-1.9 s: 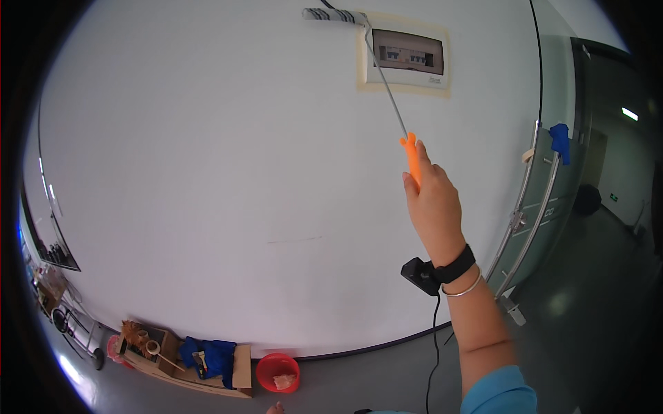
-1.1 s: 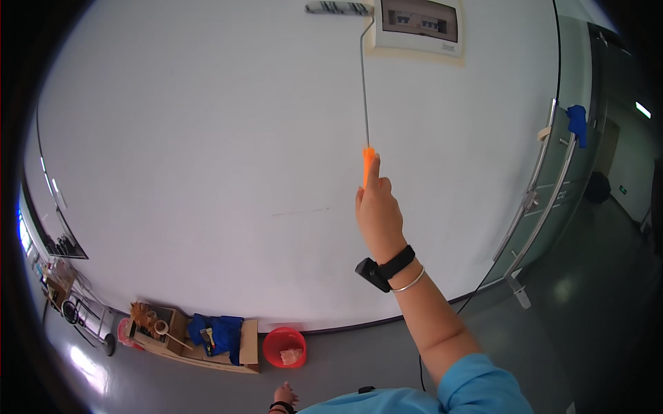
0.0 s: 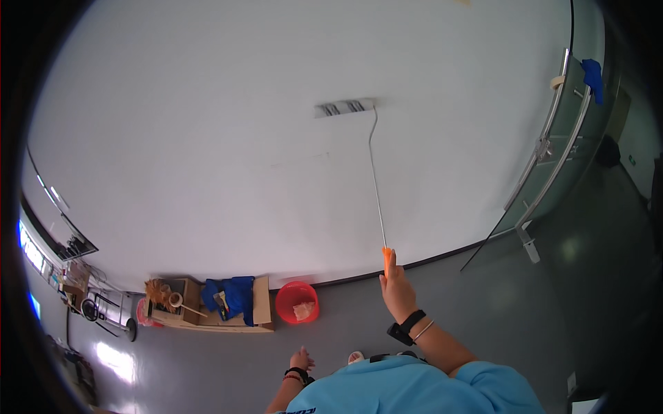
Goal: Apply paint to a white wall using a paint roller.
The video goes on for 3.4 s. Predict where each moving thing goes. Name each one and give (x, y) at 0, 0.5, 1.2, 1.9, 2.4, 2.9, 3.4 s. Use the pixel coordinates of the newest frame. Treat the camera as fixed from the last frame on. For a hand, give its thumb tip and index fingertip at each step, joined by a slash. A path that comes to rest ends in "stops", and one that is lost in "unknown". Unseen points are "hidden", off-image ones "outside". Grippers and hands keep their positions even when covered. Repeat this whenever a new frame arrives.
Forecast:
long paint roller with orange handle: (376, 183) (374, 207) (376, 187) (383, 120) (358, 43) (343, 5) (358, 10)
left hand: (303, 347)/(308, 355) (331, 332)/(332, 334) (392, 271)/(398, 274) (404, 204)/(414, 209) (376, 119)/(387, 138) (356, 70)/(363, 94) (369, 82)/(375, 106)
right hand: (383, 278)/(397, 251) (381, 297)/(395, 272) (392, 280)/(400, 253) (416, 257)/(427, 219) (473, 298)/(487, 278) (471, 298)/(485, 280) (464, 300)/(475, 280)

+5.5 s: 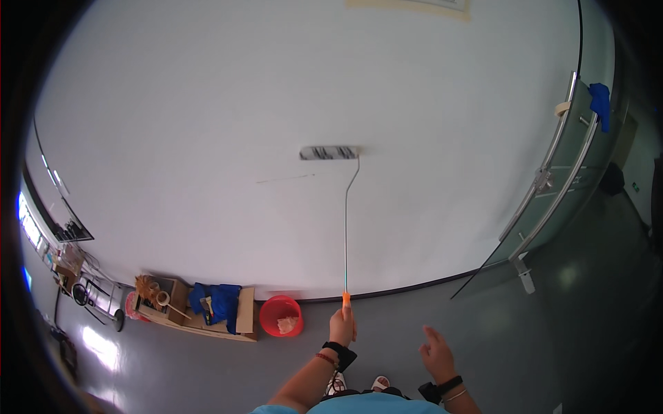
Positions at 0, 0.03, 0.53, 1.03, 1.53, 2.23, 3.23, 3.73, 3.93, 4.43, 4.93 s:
long paint roller with orange handle: (346, 230) (345, 234) (354, 220) (353, 145) (345, 75) (337, 22) (387, 2) outside outside hidden outside
left hand: (346, 302)/(352, 320) (346, 305)/(351, 323) (362, 291)/(369, 309) (364, 225)/(371, 246) (356, 150)/(362, 183) (340, 89)/(346, 123) (404, 59)/(412, 84) outside/(393, 1) outside outside outside
right hand: (425, 346)/(428, 328) (424, 346)/(427, 328) (429, 343)/(432, 325) (445, 348)/(453, 331) (439, 340)/(444, 325) (438, 341)/(446, 325) (443, 341)/(452, 325) (453, 342)/(462, 328) (459, 344)/(469, 330) (459, 347)/(472, 335) (457, 340)/(464, 330)

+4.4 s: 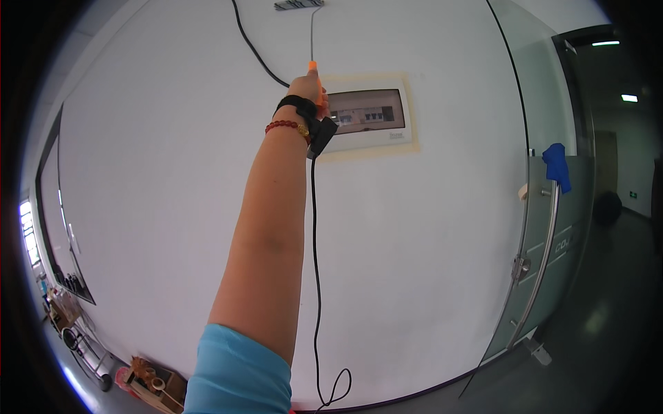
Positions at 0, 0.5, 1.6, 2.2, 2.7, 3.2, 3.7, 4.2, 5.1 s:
long paint roller with orange handle: (312, 48) (327, 88) (311, 191) (308, 190) (316, 221) (329, 281) (338, 339) (339, 371) (344, 362)
left hand: (314, 68)/(322, 89) (334, 113)/(344, 137) (322, 248)/(333, 270) (316, 242)/(326, 265) (325, 276)/(335, 296) (335, 339)/(343, 357) (341, 394)/(348, 408) outside outside
right hand: outside outside outside outside outside outside outside outside outside/(349, 409)

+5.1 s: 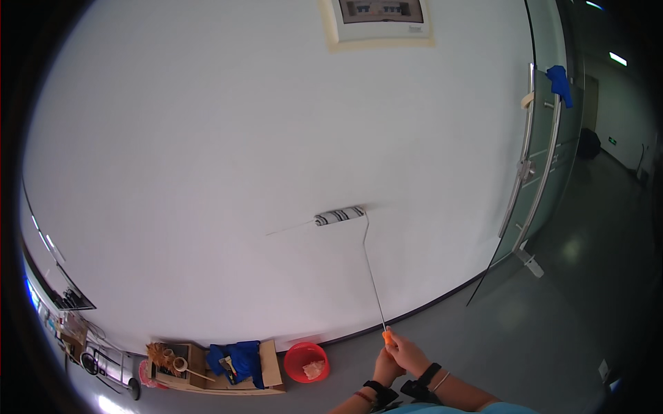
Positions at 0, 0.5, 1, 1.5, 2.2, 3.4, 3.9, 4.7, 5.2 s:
long paint roller with orange handle: (372, 277) (367, 246) (354, 166) (356, 147) (379, 134) (402, 242) (404, 261) (393, 240) (384, 174)
left hand: (409, 356)/(399, 347) (403, 322)/(393, 316) (397, 246)/(390, 242) (393, 230)/(382, 220) (416, 214)/(410, 210) (430, 302)/(431, 307) (435, 324)/(433, 326) (429, 306)/(421, 306) (420, 251)/(414, 255)
right hand: (387, 346)/(389, 328) (386, 316)/(388, 297) (383, 243)/(382, 219) (379, 226)/(378, 201) (400, 205)/(397, 190) (415, 302)/(421, 299) (418, 320)/(424, 318) (413, 302)/(417, 300) (401, 247)/(407, 245)

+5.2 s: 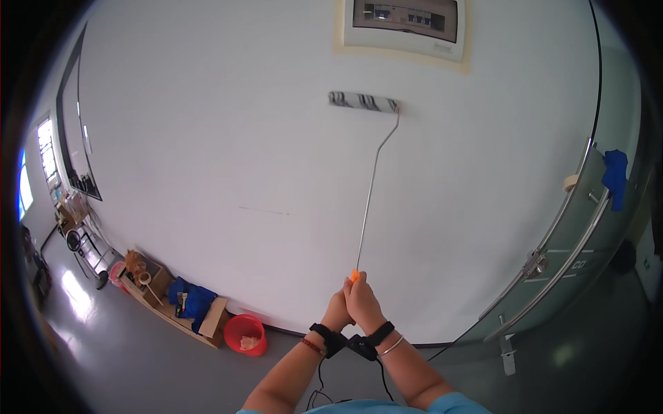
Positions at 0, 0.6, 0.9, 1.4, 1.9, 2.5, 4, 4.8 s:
long paint roller with orange handle: (369, 201) (379, 154) (377, 181) (368, 232) (361, 269) (358, 288) (378, 298) (404, 194)
left hand: (365, 294)/(361, 294) (376, 259)/(372, 258) (374, 278)/(371, 278) (362, 313)/(360, 315) (352, 343)/(351, 347) (347, 358)/(347, 362) (376, 370)/(372, 371) (402, 288)/(398, 285)
right hand: (346, 280)/(357, 281) (356, 235)/(366, 239) (355, 257)/(366, 260) (345, 300)/(356, 302) (338, 332)/(347, 334) (334, 348)/(345, 349) (360, 359)/(367, 359) (384, 271)/(394, 271)

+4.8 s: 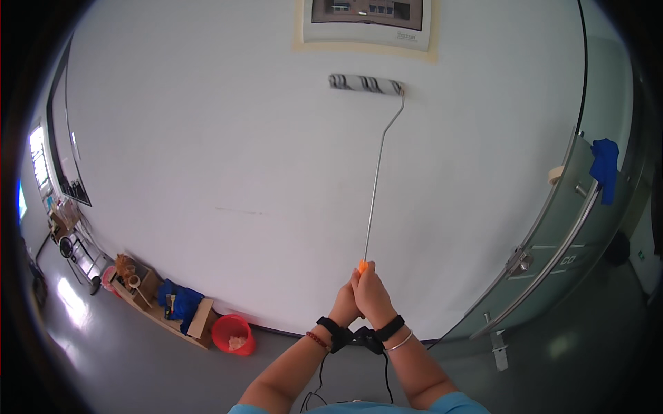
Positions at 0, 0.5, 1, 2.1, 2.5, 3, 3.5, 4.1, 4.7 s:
long paint roller with orange handle: (374, 191) (382, 155) (379, 182) (360, 287) (355, 304) (358, 295) (386, 227) (407, 156) (407, 179)
left hand: (375, 289)/(371, 285) (379, 254)/(378, 256) (378, 283)/(374, 279) (356, 372)/(349, 364) (347, 384)/(344, 374) (300, 379)/(298, 364) (240, 382)/(236, 373) (246, 372)/(241, 362) (255, 372)/(251, 362)
right hand: (354, 271)/(365, 271) (360, 240)/(371, 242) (356, 265)/(368, 266) (338, 352)/(348, 353) (330, 370)/(343, 363) (337, 370)/(339, 364) (364, 318)/(374, 310) (390, 265)/(402, 268) (391, 282)/(399, 282)

